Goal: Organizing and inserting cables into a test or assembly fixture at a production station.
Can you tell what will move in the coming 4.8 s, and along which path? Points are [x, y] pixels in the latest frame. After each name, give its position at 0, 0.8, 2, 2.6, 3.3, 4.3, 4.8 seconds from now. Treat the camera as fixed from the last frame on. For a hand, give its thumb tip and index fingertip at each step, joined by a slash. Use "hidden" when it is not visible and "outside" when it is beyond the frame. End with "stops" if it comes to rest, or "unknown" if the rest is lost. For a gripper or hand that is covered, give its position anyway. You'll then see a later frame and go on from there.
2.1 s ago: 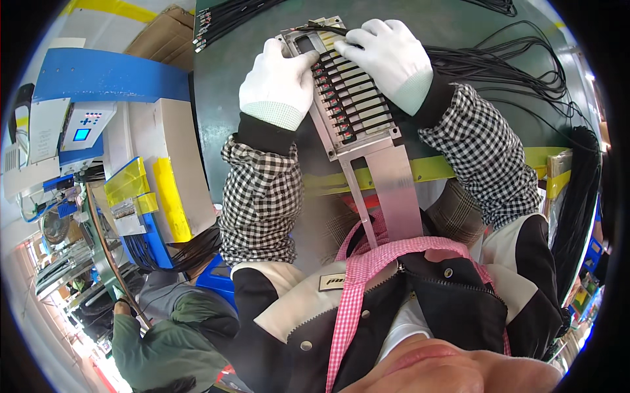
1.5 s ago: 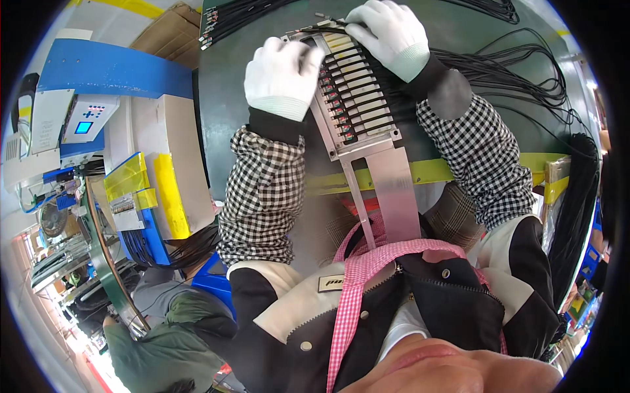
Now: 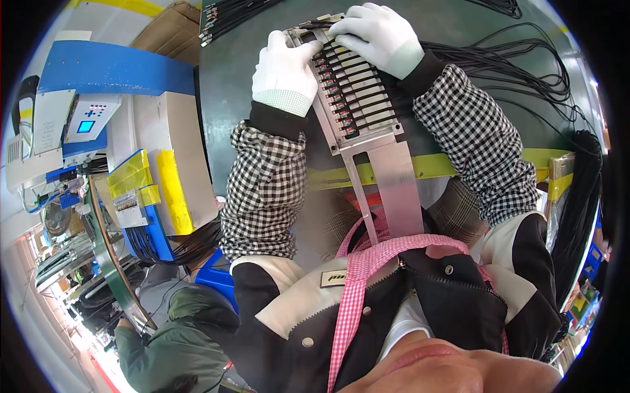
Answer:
left hand: [303, 60]/[314, 45] [295, 38]/[293, 28] [290, 41]/[284, 47] [288, 47]/[279, 41] [292, 48]/[291, 35] [294, 49]/[302, 25] [304, 34]/[301, 26]
right hand: [340, 39]/[337, 33] [343, 27]/[339, 19] [339, 31]/[335, 27] [337, 19]/[338, 13] [341, 28]/[347, 26] [352, 23]/[356, 20] [342, 29]/[345, 23]

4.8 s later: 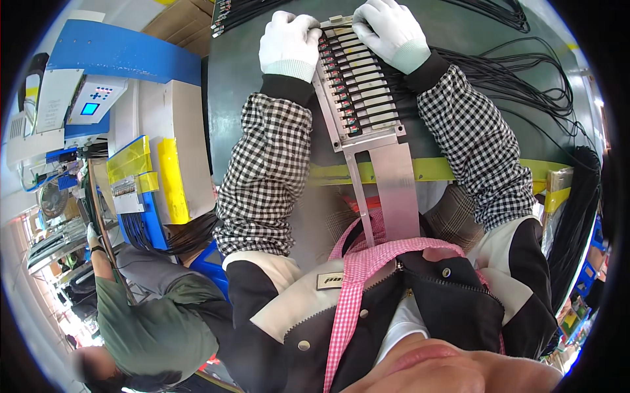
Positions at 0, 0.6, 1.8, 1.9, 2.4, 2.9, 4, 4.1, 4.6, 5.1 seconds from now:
left hand: [312, 32]/[309, 23] [305, 22]/[299, 31] [317, 23]/[305, 27] [315, 23]/[304, 29] [321, 27]/[308, 29] [303, 28]/[298, 33] [297, 47]/[297, 37] [300, 49]/[299, 38] [302, 50]/[322, 28] [302, 44]/[320, 30]
right hand: [349, 30]/[352, 24] [340, 29]/[339, 17] [331, 21]/[333, 11] [333, 23]/[335, 13] [330, 37]/[333, 30] [345, 35]/[349, 33] [357, 26]/[355, 23] [357, 28]/[352, 25] [350, 30]/[353, 28] [359, 35]/[354, 18]

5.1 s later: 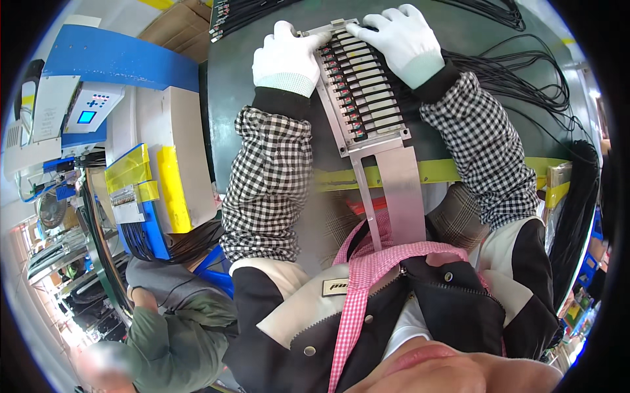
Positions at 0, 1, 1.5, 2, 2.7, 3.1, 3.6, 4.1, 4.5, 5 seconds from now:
hinged metal cable fixture: [358, 90] [358, 90] [360, 69] [322, 52] [353, 72] [260, 213] [290, 231] [292, 240] [264, 253] [144, 239]
hinged metal cable fixture: [126, 207] [126, 207] [126, 207] [126, 207] [126, 207] [126, 207] [121, 204] [156, 161] [267, 93] [227, 112]
bunch of black cables with connectors: [484, 73] [472, 54] [459, 41] [459, 44] [502, 86] [323, 220] [336, 231] [346, 258] [331, 276] [236, 292]
bunch of black cables with connectors: [162, 260] [162, 260] [162, 260] [162, 260] [162, 260] [162, 260] [160, 248] [207, 260] [228, 160] [245, 189]
left hand: [305, 46]/[323, 33] [283, 52]/[285, 24] [375, 176]/[381, 151] [296, 35]/[271, 33] [387, 184]/[389, 173] [296, 242]/[281, 217] [307, 271]/[291, 250] [301, 282]/[280, 257] [273, 290]/[248, 261] [214, 290]/[231, 263]
right hand: [364, 37]/[358, 19] [381, 29]/[362, 15] [397, 18]/[380, 6] [393, 22]/[376, 13] [350, 51]/[352, 13] [196, 177]/[184, 154] [146, 202]/[119, 177] [213, 170]/[136, 160] [322, 134]/[290, 100] [160, 237]/[172, 243]

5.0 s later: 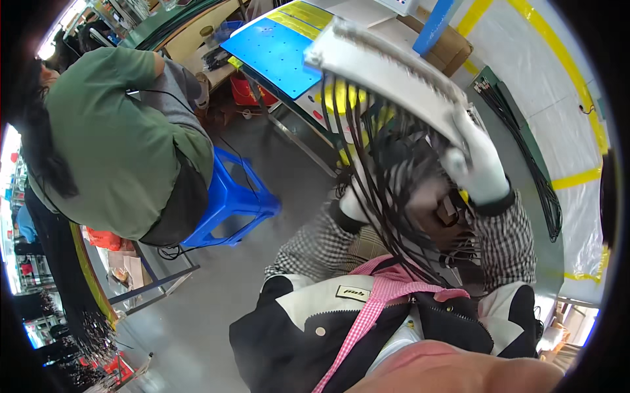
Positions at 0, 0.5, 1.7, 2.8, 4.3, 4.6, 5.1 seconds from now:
hinged metal cable fixture: [389, 77] [319, 31] [305, 36] [309, 34] [348, 21] stops
bunch of black cables with connectors: [379, 192] [263, 117] [231, 99] [246, 83] [374, 55] stops
bunch of black cables with connectors: [401, 154] [385, 173] stops
left hand: [369, 167]/[412, 173] [275, 189]/[293, 173] [237, 144]/[255, 120] [232, 141]/[246, 125] [328, 127]/[303, 108] [326, 128]/[303, 109] [324, 129]/[309, 114]
right hand: [460, 113]/[443, 119] [352, 33]/[349, 40] [325, 41]/[327, 40] [324, 60]/[338, 71] [514, 239]/[511, 233] stops

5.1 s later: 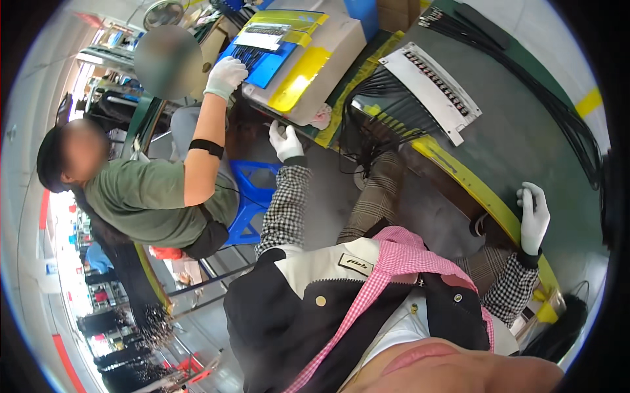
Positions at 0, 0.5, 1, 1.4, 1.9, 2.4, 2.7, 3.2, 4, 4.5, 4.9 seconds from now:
hinged metal cable fixture: [431, 88] [431, 88] [431, 88] [431, 88] [428, 96] [466, 125] stops
bunch of black cables with connectors: [369, 133] [369, 133] [368, 136] [366, 129] [387, 158] [435, 187] [427, 196] [430, 189] [467, 127] [505, 69] [501, 74]
left hand: [293, 124]/[279, 117] [320, 88]/[340, 93] [337, 100]/[378, 115] [350, 112]/[370, 115] [386, 160]/[400, 156] [442, 181]/[450, 194] [445, 180]/[454, 192] [444, 172]/[455, 186] [493, 53]/[505, 71] [442, 9]/[445, 9] [449, 20]/[453, 21]
right hand: [526, 193]/[523, 185] [525, 190]/[522, 182] [527, 190]/[524, 182] [480, 152]/[494, 136] [460, 145]/[476, 145] [507, 151]/[501, 159] [431, 50]/[449, 35] [431, 93]/[435, 70] [457, 174]/[439, 149] [587, 188]/[589, 173] [541, 132]/[551, 113]

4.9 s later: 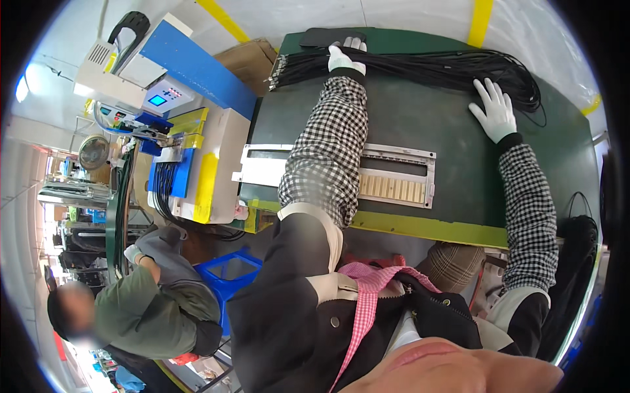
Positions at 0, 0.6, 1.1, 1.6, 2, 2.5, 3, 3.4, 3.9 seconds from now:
bunch of black cables with connectors: [413, 65] [421, 61] [409, 50] stops
left hand: [331, 42]/[336, 41] [345, 44]/[350, 68] [380, 113]/[375, 110] [380, 113]/[377, 110] [344, 113]/[344, 109] [350, 106]/[354, 109] [338, 110]/[343, 112] [333, 110]/[338, 113] [330, 111]/[336, 113]
right hand: [481, 104]/[483, 76] [478, 87]/[485, 65] [497, 93]/[500, 88] [472, 98]/[476, 87] [532, 162]/[546, 140] [590, 267]/[586, 273] [590, 214]/[587, 229] [601, 230]/[589, 224] [590, 231]/[588, 226]

